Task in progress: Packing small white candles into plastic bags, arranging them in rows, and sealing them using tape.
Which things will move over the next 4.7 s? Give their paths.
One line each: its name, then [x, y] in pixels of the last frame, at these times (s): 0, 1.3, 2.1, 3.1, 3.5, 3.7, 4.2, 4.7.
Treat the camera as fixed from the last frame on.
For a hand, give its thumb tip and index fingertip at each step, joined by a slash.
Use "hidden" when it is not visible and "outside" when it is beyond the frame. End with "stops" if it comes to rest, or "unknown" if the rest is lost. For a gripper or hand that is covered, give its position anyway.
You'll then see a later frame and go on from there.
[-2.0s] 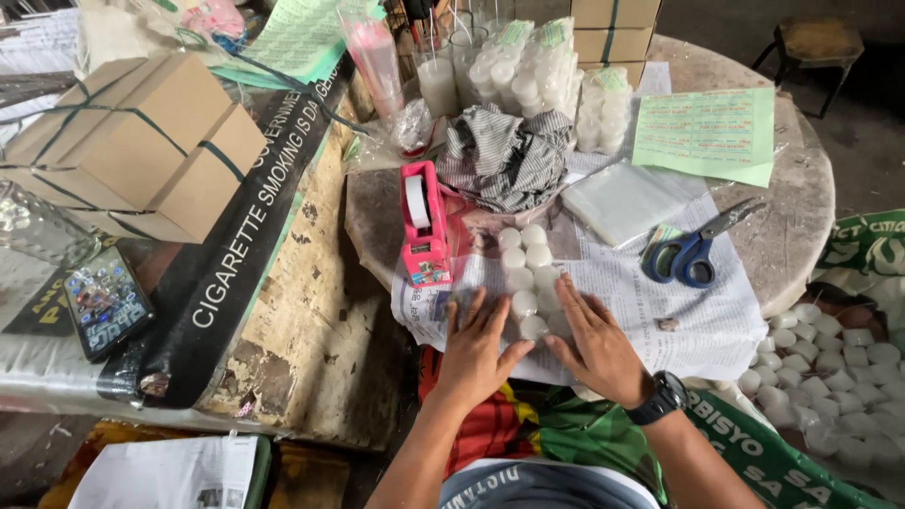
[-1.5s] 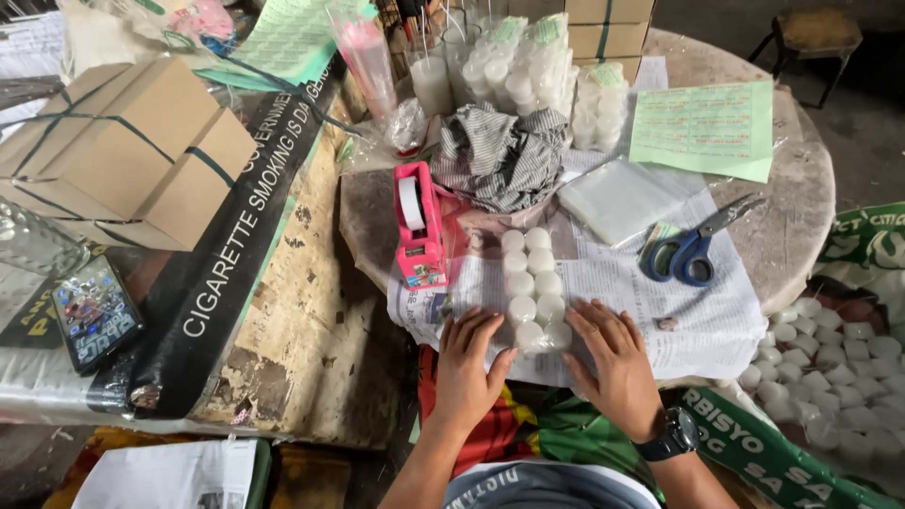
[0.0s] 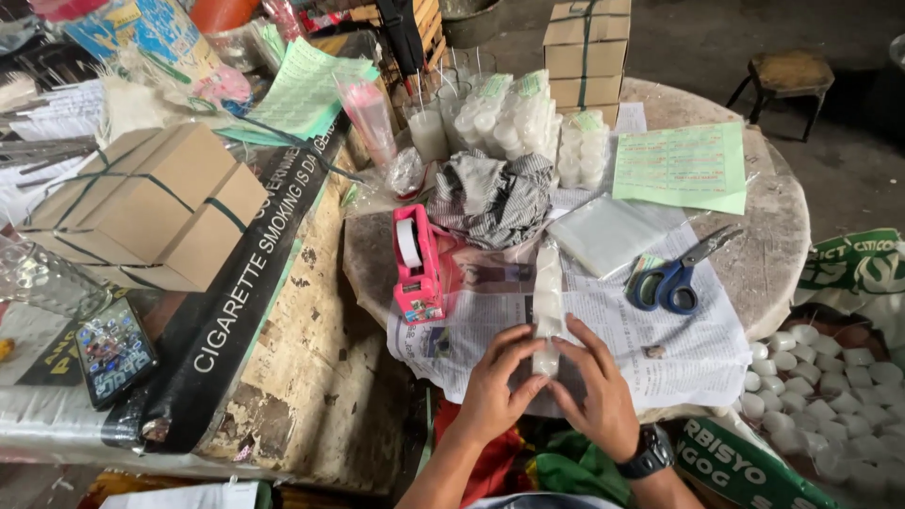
clear plastic bag of small white candles: [547, 304] [538, 310] [530, 314] stops
left hand: [545, 376]/[543, 343] [547, 391]/[524, 331] [408, 270]/[389, 272] [415, 316]/[417, 318] [395, 339]/[397, 338] [476, 368]/[481, 369] [498, 387]/[519, 388] [516, 386]/[521, 380]
right hand: [552, 381]/[554, 339] [521, 365]/[526, 305] [502, 383]/[519, 320] [502, 384]/[519, 326] [503, 384]/[519, 322] [502, 391]/[519, 329] [522, 390]/[516, 362] [517, 391]/[520, 364]

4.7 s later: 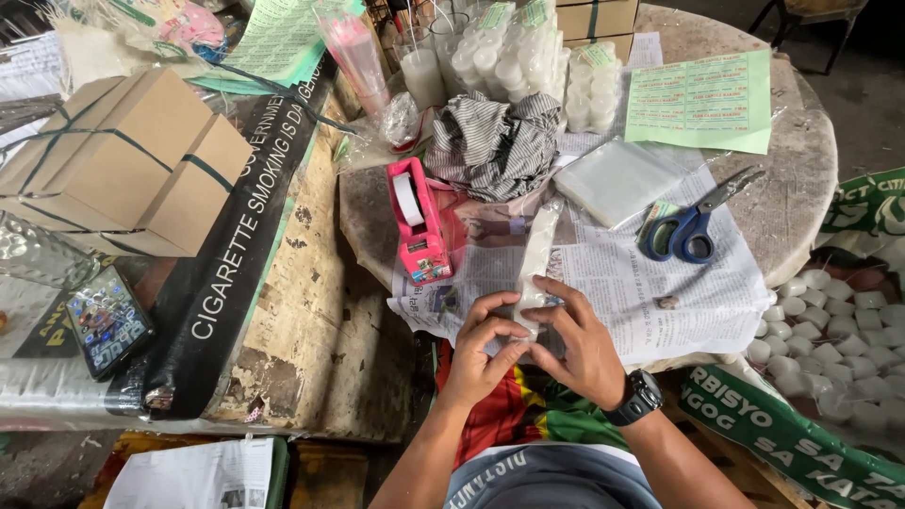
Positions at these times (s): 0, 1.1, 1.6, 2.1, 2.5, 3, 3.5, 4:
left hand: [523, 339]/[529, 333] [525, 319]/[512, 320] [523, 308]/[507, 300] [516, 329]/[515, 299] [564, 364]/[522, 299] [540, 323]/[531, 292] [544, 325]/[538, 316] [423, 263]/[421, 259]
right hand: [524, 344]/[526, 317] [518, 345]/[530, 323] [517, 342]/[538, 313] [528, 345]/[531, 290] [583, 356]/[599, 298] [552, 335]/[557, 295] [554, 330]/[548, 299] [543, 332]/[547, 305]

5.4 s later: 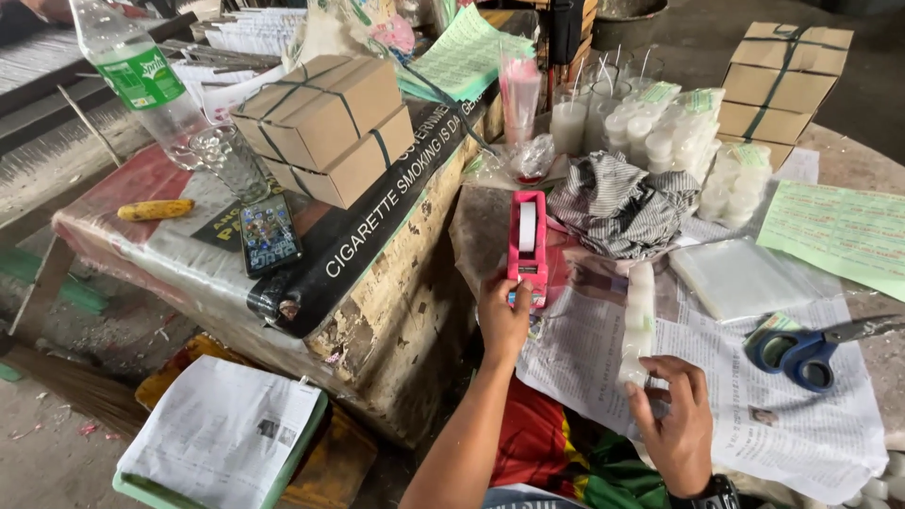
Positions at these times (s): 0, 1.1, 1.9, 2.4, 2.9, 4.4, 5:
clear plastic bag of small white candles: [638, 324] [635, 326] [662, 329] [666, 331] [656, 333] [632, 320] [606, 329]
left hand: [527, 283]/[523, 285] [615, 379]/[636, 383] [635, 383]/[642, 369] [631, 361]/[627, 367] [614, 349]/[610, 347] [631, 394]/[619, 350] [577, 358]/[574, 325]
right hand: [633, 388]/[644, 367] [623, 403]/[639, 361] [656, 400]/[655, 368] [676, 395]/[669, 368] [651, 398]/[659, 369] [638, 389]/[638, 350] [689, 383]/[680, 358]

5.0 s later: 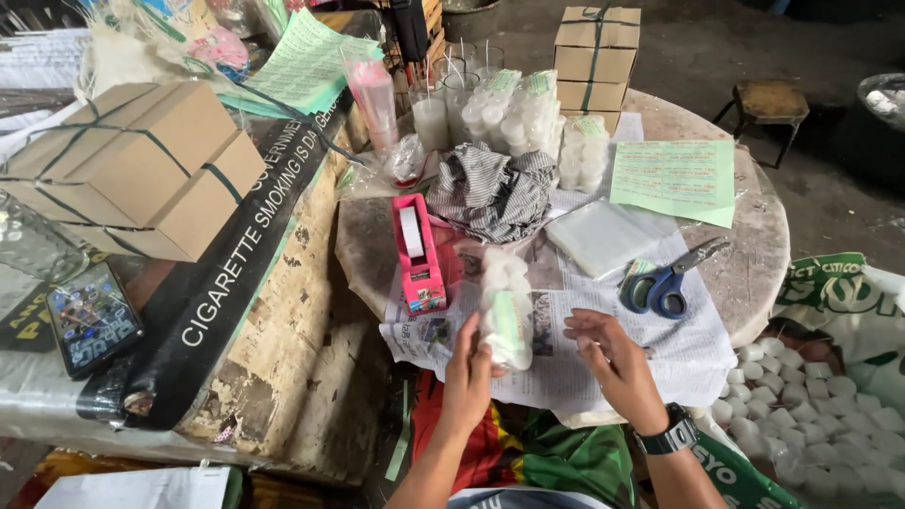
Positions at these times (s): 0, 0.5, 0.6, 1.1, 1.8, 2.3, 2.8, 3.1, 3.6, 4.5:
clear plastic bag of small white candles: [506, 310] [540, 341] [544, 341] [569, 283] [543, 297] [521, 297] [525, 294] [526, 298] stops
left hand: [486, 345]/[477, 314] [496, 368]/[501, 333] [493, 362]/[492, 326] [513, 279]/[498, 241] [537, 374]/[531, 332] [518, 359]/[516, 342] [518, 351]/[514, 349] [526, 347]/[516, 350] [505, 307]/[495, 305] [397, 263]/[400, 256]
right hand: [584, 340]/[573, 319] [598, 302]/[564, 296] [605, 307]/[579, 299] [608, 315]/[638, 273] [538, 359]/[533, 324] [544, 329]/[523, 296] [534, 355]/[518, 324] [521, 359]/[521, 334] stops

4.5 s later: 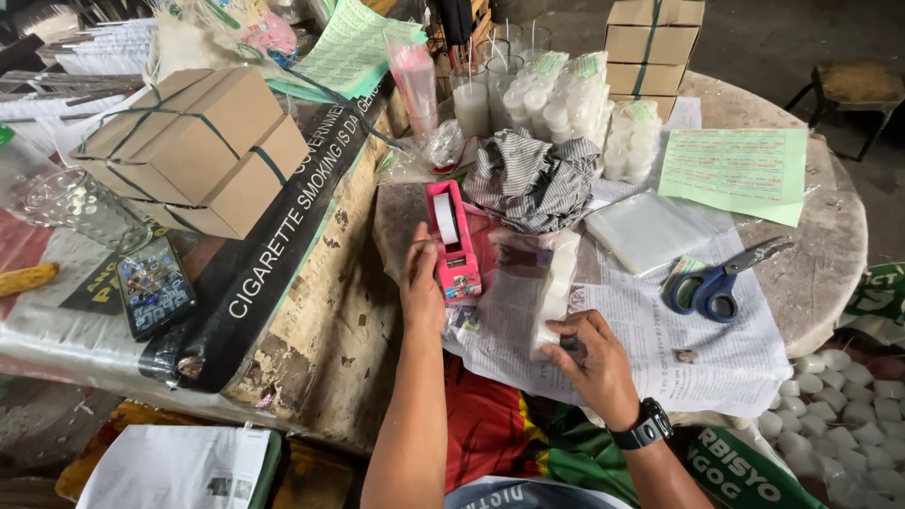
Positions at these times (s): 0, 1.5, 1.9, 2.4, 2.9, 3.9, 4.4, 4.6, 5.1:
clear plastic bag of small white candles: [556, 294] [564, 290] [567, 291] [562, 296] [562, 290] [576, 304] [561, 292] [569, 293] [571, 290]
left hand: [430, 248]/[433, 242] [548, 344]/[553, 342] [556, 339]/[555, 333] [552, 325]/[542, 320] [559, 310]/[540, 297] [555, 367]/[535, 322] [556, 347]/[553, 312] [568, 351]/[565, 328] [569, 342]/[557, 336]
right hand: [548, 346]/[550, 328] [554, 342]/[555, 329] [553, 360]/[558, 332] [551, 350]/[558, 330] [551, 351]/[572, 324] [584, 371]/[586, 341] [565, 361]/[569, 322] [571, 358]/[587, 308] [565, 356]/[570, 330]

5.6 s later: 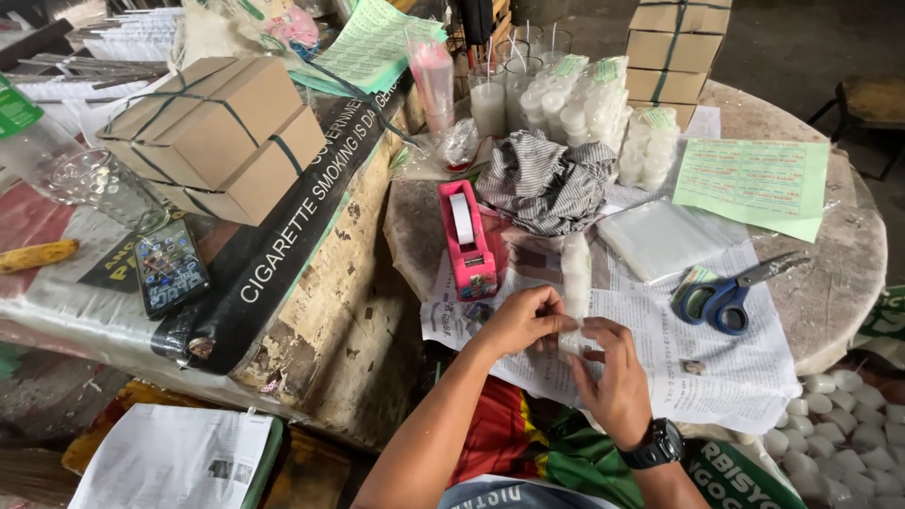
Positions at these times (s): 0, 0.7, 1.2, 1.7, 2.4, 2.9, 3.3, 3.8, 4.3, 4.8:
left hand: [576, 324]/[559, 321] [478, 250]/[464, 256] [454, 237]/[455, 238] [460, 271]/[462, 271] [488, 320]/[491, 319] [547, 333]/[568, 341] [561, 332]/[563, 330] [566, 330]/[564, 330] [573, 311]/[555, 307] [574, 341]/[577, 303]

